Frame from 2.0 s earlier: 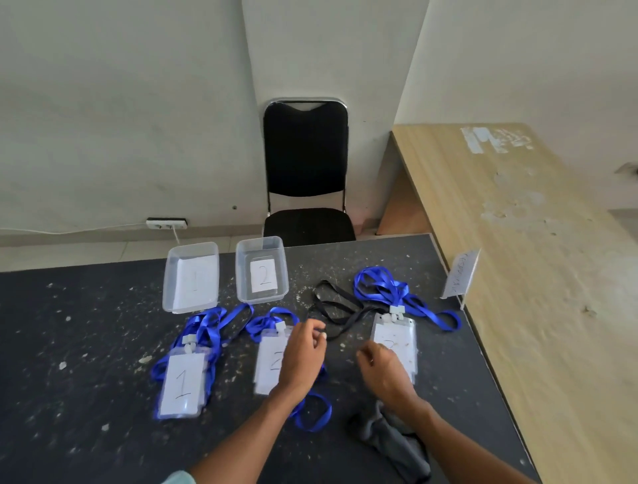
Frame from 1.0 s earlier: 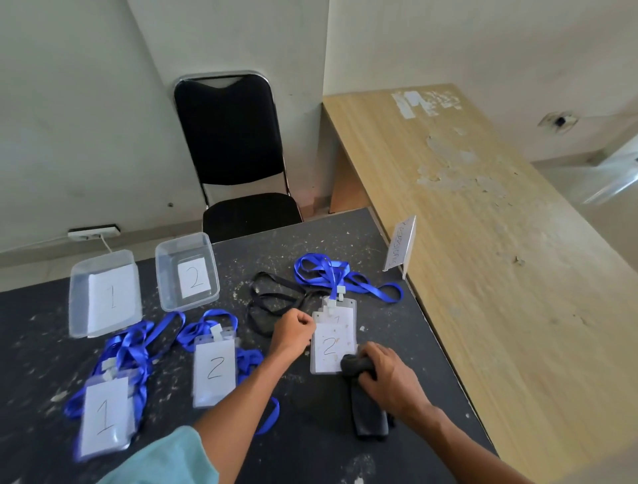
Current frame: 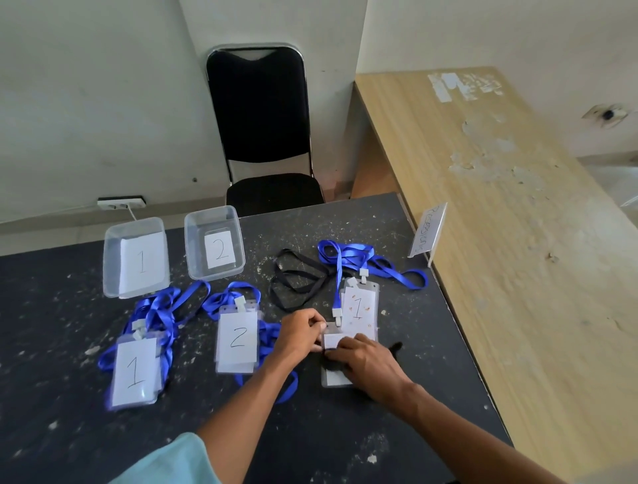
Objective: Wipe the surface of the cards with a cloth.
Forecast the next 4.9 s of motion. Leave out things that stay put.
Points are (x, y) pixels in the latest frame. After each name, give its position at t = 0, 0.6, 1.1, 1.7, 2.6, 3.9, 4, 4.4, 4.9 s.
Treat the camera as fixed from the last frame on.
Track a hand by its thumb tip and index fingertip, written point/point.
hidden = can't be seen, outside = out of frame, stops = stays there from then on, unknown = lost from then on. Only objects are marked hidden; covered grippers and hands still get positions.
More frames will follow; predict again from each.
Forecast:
dark grey cloth: (351, 377) (376, 387) (363, 389) (345, 374) (354, 377) (368, 400) (366, 393) (350, 403) (351, 409)
number 2 card with blue lanyard: (338, 357) (342, 357) (341, 359) (337, 354) (341, 359) (330, 366) stops
left hand: (321, 323)/(323, 324) (320, 323)/(324, 325) (320, 324)/(325, 327) (315, 323)/(324, 325) (317, 324)/(325, 327) (335, 318)/(342, 328) (326, 328)/(335, 329) (310, 336)/(319, 334) (312, 334)/(318, 333)
right hand: (339, 359)/(324, 349) (356, 345)/(344, 332) (352, 351)/(339, 337) (338, 338)/(326, 324) (341, 344)/(324, 326) (353, 363)/(332, 340) (358, 354)/(346, 337) (331, 369)/(314, 360) (350, 397)/(336, 394)

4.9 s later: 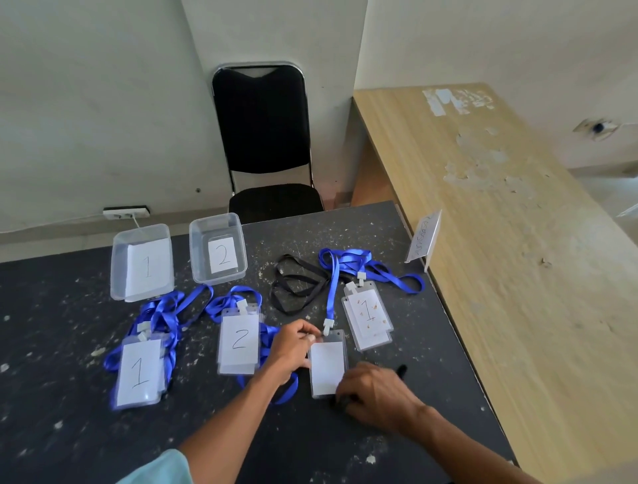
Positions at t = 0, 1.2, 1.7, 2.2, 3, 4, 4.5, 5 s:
dark grey cloth: (349, 405) (345, 414) (372, 400) (372, 400) (372, 400) (372, 400) (372, 400) (369, 409)
number 2 card with blue lanyard: (327, 365) (326, 366) (325, 339) (329, 314) (279, 292) (238, 344) stops
left hand: (311, 337)/(318, 335) (311, 337)/(318, 336) (305, 294)/(314, 295) (320, 295)/(320, 284) (267, 274)/(273, 258) (230, 326)/(218, 327) (226, 318)/(214, 315) (324, 308)/(328, 306)
right hand: (348, 396)/(335, 394) (344, 408)/(323, 403) (337, 333)/(325, 317) (355, 307)/(341, 294) (298, 253)/(291, 253) (260, 329)/(255, 327) (272, 325)/(264, 322) (360, 416)/(349, 378)

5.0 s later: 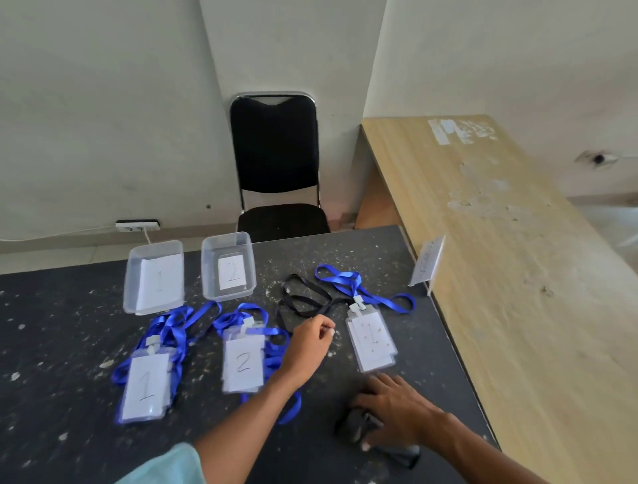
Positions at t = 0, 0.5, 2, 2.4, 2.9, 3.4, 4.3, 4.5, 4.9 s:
dark grey cloth: (373, 432) (399, 392) (375, 405) (367, 404) (350, 388) (363, 407) (348, 410) (372, 420) (365, 411)
number 1 card with blue lanyard: (371, 337) (373, 336) (345, 374) (343, 374) (339, 374) (340, 376) (341, 371) (336, 367) (334, 372)
left hand: (330, 328)/(333, 327) (352, 312)/(353, 308) (324, 340)/(331, 343) (325, 340)/(332, 342) (320, 340)/(329, 341) (319, 339)/(330, 343) (318, 343)/(328, 341) (322, 335)/(331, 335) (333, 334)/(333, 339)
right hand: (362, 439)/(352, 401) (390, 361)/(395, 360) (367, 376)/(350, 371) (361, 369)/(346, 359) (347, 358)/(330, 342) (342, 372)/(324, 363) (349, 404)/(328, 398) (369, 379)/(353, 374) (351, 372)/(344, 362)

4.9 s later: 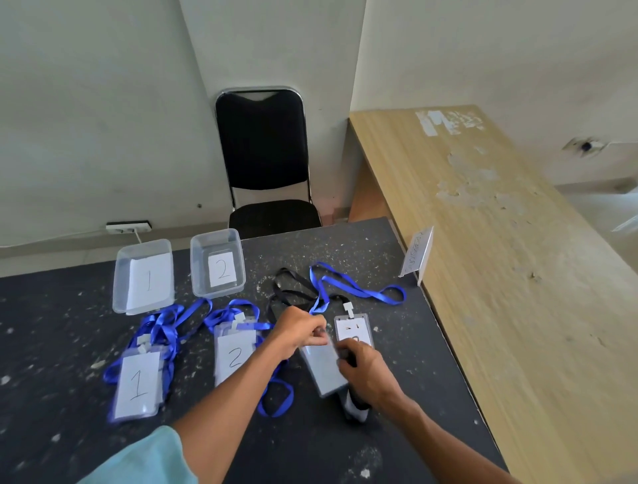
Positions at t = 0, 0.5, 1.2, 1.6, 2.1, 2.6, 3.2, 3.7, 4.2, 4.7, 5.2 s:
dark grey cloth: (353, 399) (357, 399) (350, 387) (360, 386) (339, 405) (335, 408) (367, 401) stops
number 1 card with blue lanyard: (324, 363) (333, 357) (327, 371) (325, 371) (322, 376) (325, 371) (322, 347) (325, 299) (259, 238) (219, 311) (125, 374)
left hand: (322, 326)/(323, 331) (306, 331)/(312, 332) (305, 345)/(311, 345) (306, 344)/(312, 344) (306, 344)/(313, 342) (302, 346)/(311, 346) (316, 302)/(319, 309) (323, 286)/(324, 276) (253, 233)/(261, 226) (216, 303)/(228, 293) (120, 367)/(119, 364)
right hand: (340, 363)/(334, 353) (351, 356)/(350, 350) (328, 402)/(317, 395) (324, 390)/(308, 380) (329, 361)/(318, 351) (327, 393)/(310, 384) (336, 337)/(327, 334) (345, 290)/(337, 287) (321, 313)/(316, 322) (250, 294)/(235, 288) (169, 354)/(152, 349)

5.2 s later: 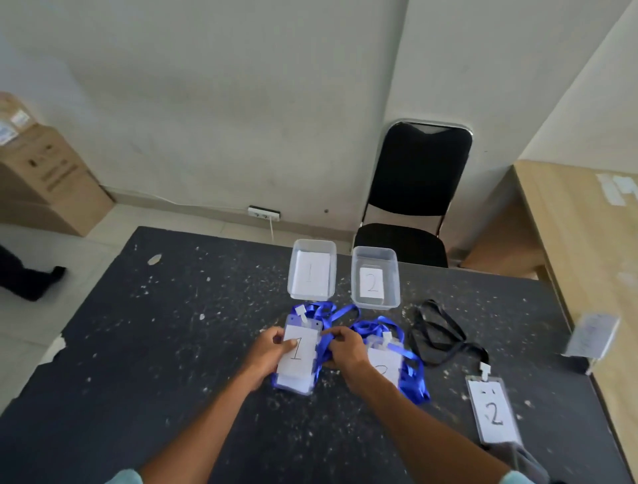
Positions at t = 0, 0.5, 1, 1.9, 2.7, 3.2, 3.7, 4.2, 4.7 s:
dark grey cloth: (518, 460) (518, 460) (518, 460) (527, 477) (502, 446) (513, 464) outside (528, 483) (515, 444)
left hand: (295, 343)/(293, 340) (293, 346)/(284, 341) (296, 335)/(294, 328) (482, 413)/(475, 370) (477, 410)/(476, 371) (480, 412)/(474, 369) (473, 396)/(474, 374) stops
right hand: (335, 348)/(324, 338) (340, 351)/(331, 342) (367, 350)/(358, 345) (541, 443)/(546, 426) (485, 405)/(477, 396) (492, 414)/(475, 407) (507, 449)/(488, 442) (517, 438)/(496, 427) (522, 407)/(507, 397)

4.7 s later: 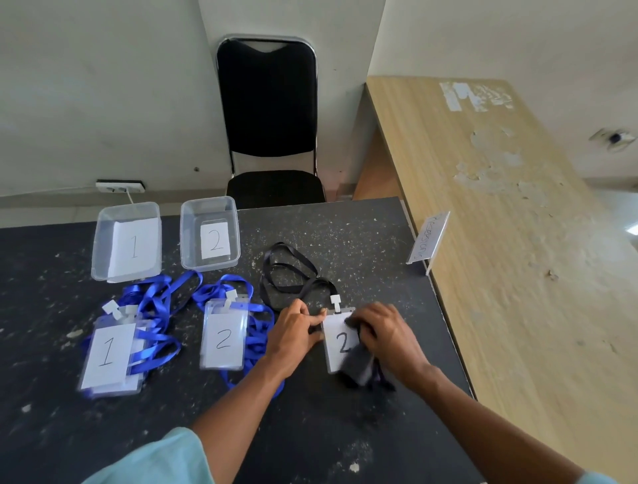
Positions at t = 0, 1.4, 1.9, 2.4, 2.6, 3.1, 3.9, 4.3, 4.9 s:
dark grey cloth: (363, 361) (354, 359) (362, 386) (379, 407) (379, 408) (392, 358) (367, 371) (370, 400) (354, 405)
left hand: (326, 329)/(326, 307) (314, 322)/(322, 310) (315, 316)/(323, 309) (334, 301)/(326, 296) (349, 301)/(324, 294) (342, 314)/(340, 310) (326, 313)/(330, 309) stops
right hand: (363, 326)/(351, 321) (349, 325)/(339, 317) (353, 349)/(342, 345) (369, 363)/(365, 347) (369, 365)/(363, 349) (396, 331)/(391, 323) (357, 334)/(347, 328) (358, 359)/(346, 352) (348, 359)/(338, 356)

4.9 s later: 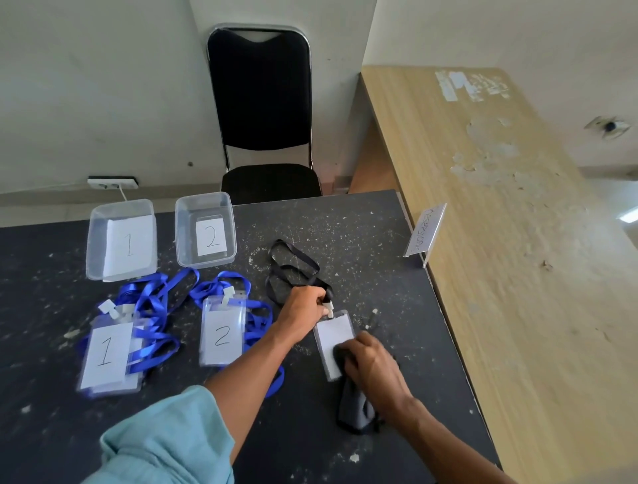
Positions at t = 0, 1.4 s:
dark grey cloth: (354, 398) (357, 382)
left hand: (325, 308)/(327, 302) (318, 301)/(314, 310)

